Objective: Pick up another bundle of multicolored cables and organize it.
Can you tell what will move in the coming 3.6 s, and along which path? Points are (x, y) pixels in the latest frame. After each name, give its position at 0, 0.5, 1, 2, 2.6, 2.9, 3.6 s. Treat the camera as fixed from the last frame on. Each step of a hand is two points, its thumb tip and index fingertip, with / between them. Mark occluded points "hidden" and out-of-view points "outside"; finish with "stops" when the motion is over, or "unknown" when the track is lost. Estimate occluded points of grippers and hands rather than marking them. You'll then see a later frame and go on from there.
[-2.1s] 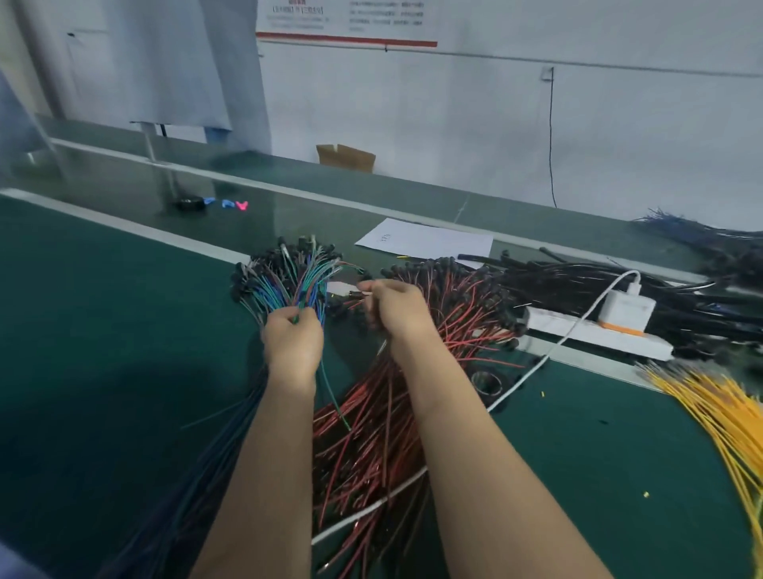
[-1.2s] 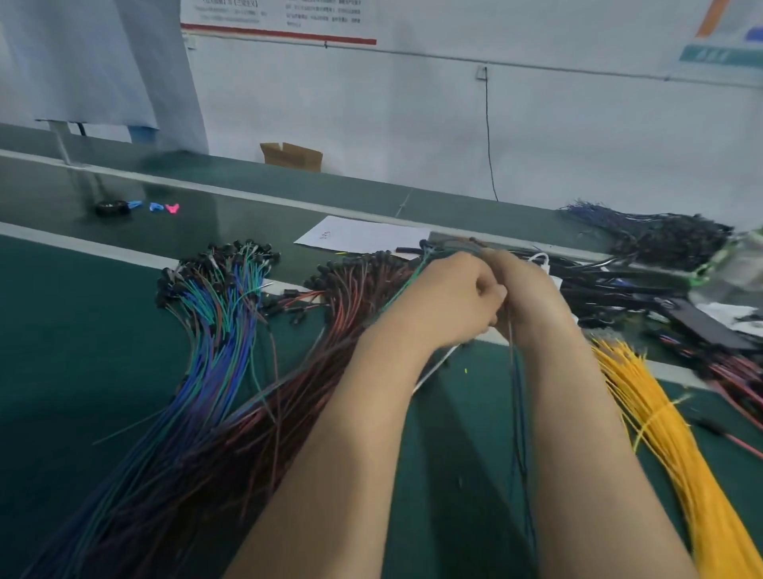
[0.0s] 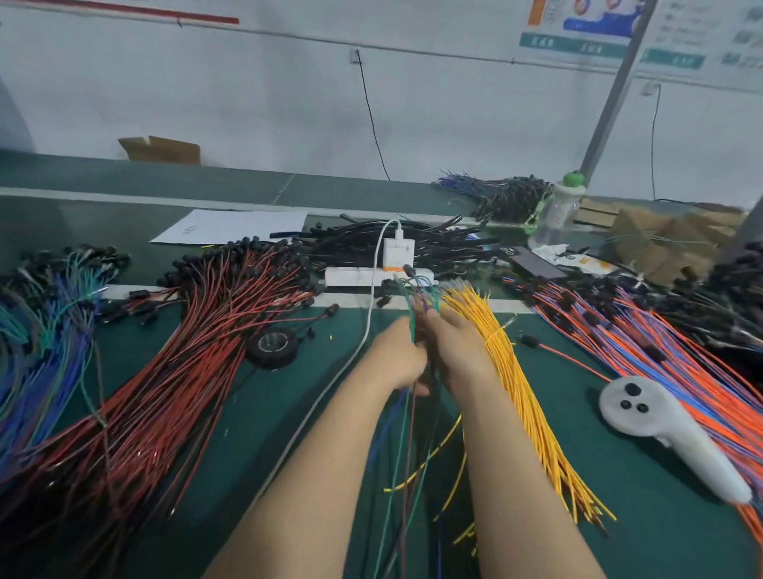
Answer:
multicolored cable bundle: (417, 376) (407, 390) (424, 368) (393, 398) (398, 405) stops
green, brown and blue cable set: hidden hidden (370, 408) (354, 455) stops
left hand: (421, 338)/(427, 339) (402, 338)/(395, 365) (360, 328)/(369, 326) (407, 340)/(423, 360) (417, 348)/(435, 368) stops
right hand: (421, 307)/(415, 318) (412, 336)/(411, 357) (433, 318)/(428, 319) (425, 328)/(424, 343) (423, 323)/(426, 340) (425, 321)/(432, 329) (423, 320)/(423, 334)

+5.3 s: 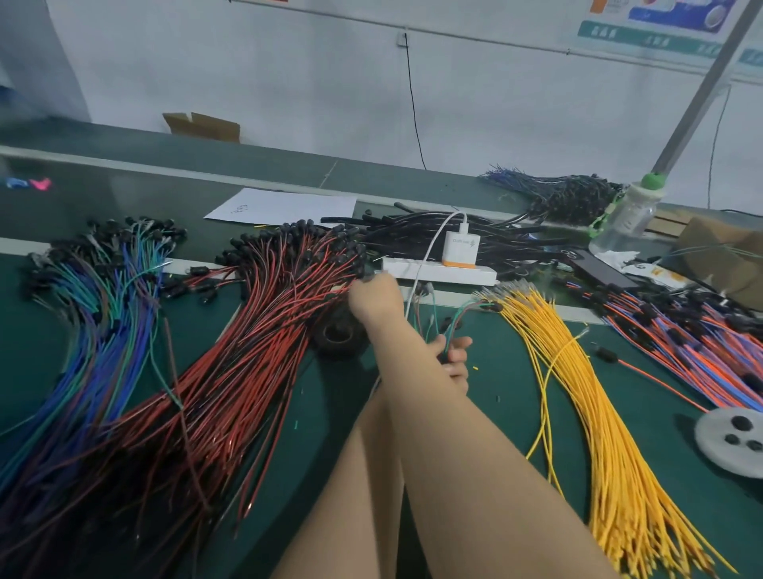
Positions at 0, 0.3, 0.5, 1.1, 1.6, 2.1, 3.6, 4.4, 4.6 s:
multicolored cable bundle: hidden (446, 410) (446, 416) (432, 427) (460, 419) (456, 415) (515, 301) (532, 288) (543, 282)
red wire with black connector: (304, 313) (380, 240) (667, 334) (435, 467) (477, 473) (476, 477) hidden hidden hidden
right hand: (358, 286)/(355, 294) (482, 178)/(482, 157) (630, 165)/(607, 159) (516, 326)/(502, 308) (550, 345)/(543, 346) (469, 373)/(467, 383) (555, 306)/(555, 333) (637, 160)/(628, 187) (599, 208)/(590, 244)

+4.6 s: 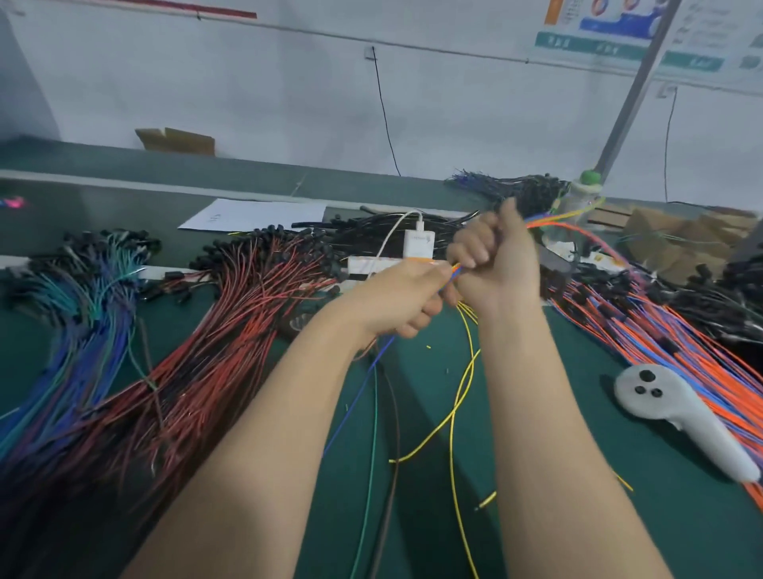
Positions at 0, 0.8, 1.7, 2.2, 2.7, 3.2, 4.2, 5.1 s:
multicolored cable bundle: (465, 263) (524, 291) (555, 283) (531, 250) (580, 271) (615, 286) (609, 289) (548, 305)
black sleeve: hidden hidden hidden hidden hidden hidden (413, 150) (339, 305)
left hand: (447, 265)/(448, 298) (417, 298)/(430, 298) (438, 263)/(452, 270) (435, 241)/(445, 240) (469, 239)/(474, 250) (470, 276)/(459, 275) (510, 235)/(502, 245) (436, 309)/(444, 312)
right hand: (509, 200)/(499, 229) (486, 262)/(467, 292) (526, 249)/(510, 264) (485, 241)/(464, 233) (558, 250)/(537, 236) (567, 273)/(540, 262) (526, 255)/(506, 267) (442, 312)/(447, 310)

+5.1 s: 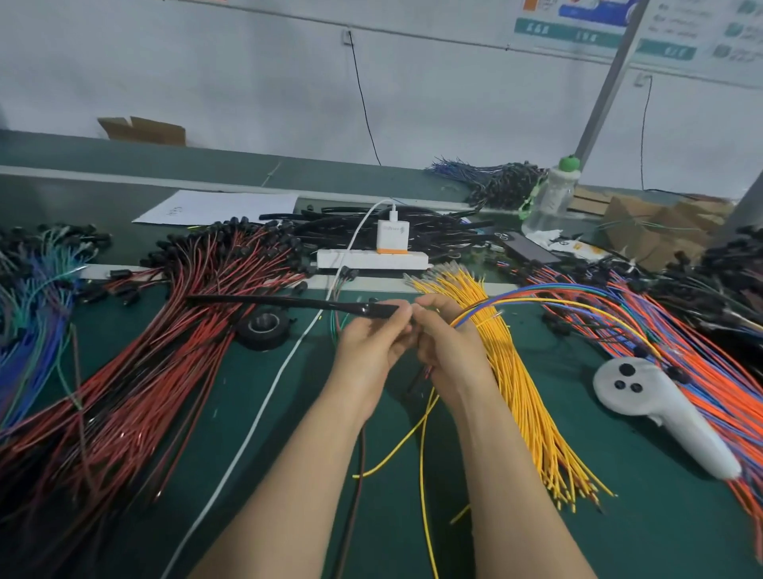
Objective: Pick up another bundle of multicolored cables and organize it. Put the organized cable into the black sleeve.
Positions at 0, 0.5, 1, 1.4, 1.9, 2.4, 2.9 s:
multicolored cable bundle: (525, 298) (574, 312) (564, 322) (578, 335) (576, 337) (579, 334) (572, 332)
black sleeve: (298, 303) (357, 245) (407, 253) (468, 287) (461, 273) (456, 271) (457, 253)
left hand: (405, 305)/(413, 309) (416, 322)/(425, 329) (434, 327)/(434, 346) (444, 353)/(445, 356) (440, 330)/(453, 340) (441, 333)/(444, 344) (447, 336)/(452, 335)
right hand: (413, 308)/(417, 306) (522, 287)/(498, 302) (513, 300)/(485, 314) (534, 314)/(505, 324) (530, 314)/(513, 321) (527, 310)/(511, 318) (514, 305)/(504, 316)

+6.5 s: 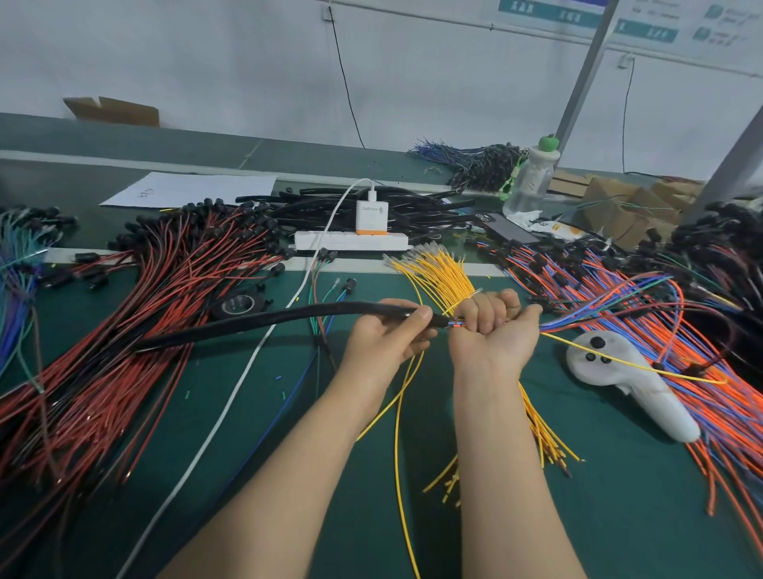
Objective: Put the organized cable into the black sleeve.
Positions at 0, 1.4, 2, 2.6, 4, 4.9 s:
multicolored cable bundle: (572, 319) (560, 329) (555, 326) (553, 326) (456, 306) (422, 297)
black sleeve: (292, 314) (278, 320) (273, 313) (295, 323) (226, 316) (219, 321)
left hand: (426, 312)/(422, 309) (435, 335)/(441, 323) (430, 331)/(431, 328) (434, 321)/(438, 315) (404, 299)/(414, 298) (387, 287)/(393, 291)
right hand: (517, 297)/(507, 296) (497, 313)/(496, 310) (493, 309)/(491, 308) (499, 302)/(489, 303) (499, 267)/(476, 298) (476, 281)/(457, 297)

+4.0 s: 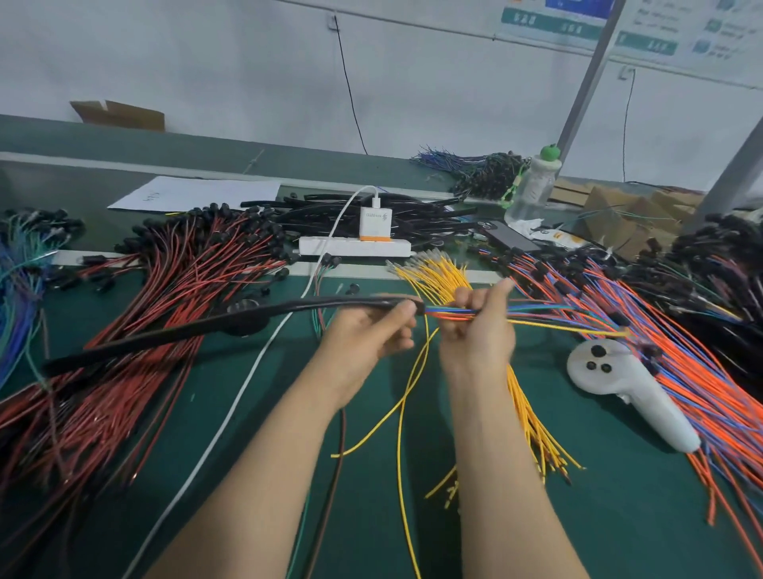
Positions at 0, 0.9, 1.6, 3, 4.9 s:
multicolored cable bundle: (459, 313) (425, 303) (425, 302) (418, 304) outside
black sleeve: (232, 320) (225, 325) (281, 308) (279, 309) outside
left hand: (408, 306)/(418, 305) (391, 293)/(397, 298) (385, 288)/(403, 279) (377, 284)/(397, 293) outside
right hand: (502, 275)/(478, 305) (479, 288)/(460, 304) (473, 285)/(438, 281) (459, 287)/(437, 289) outside

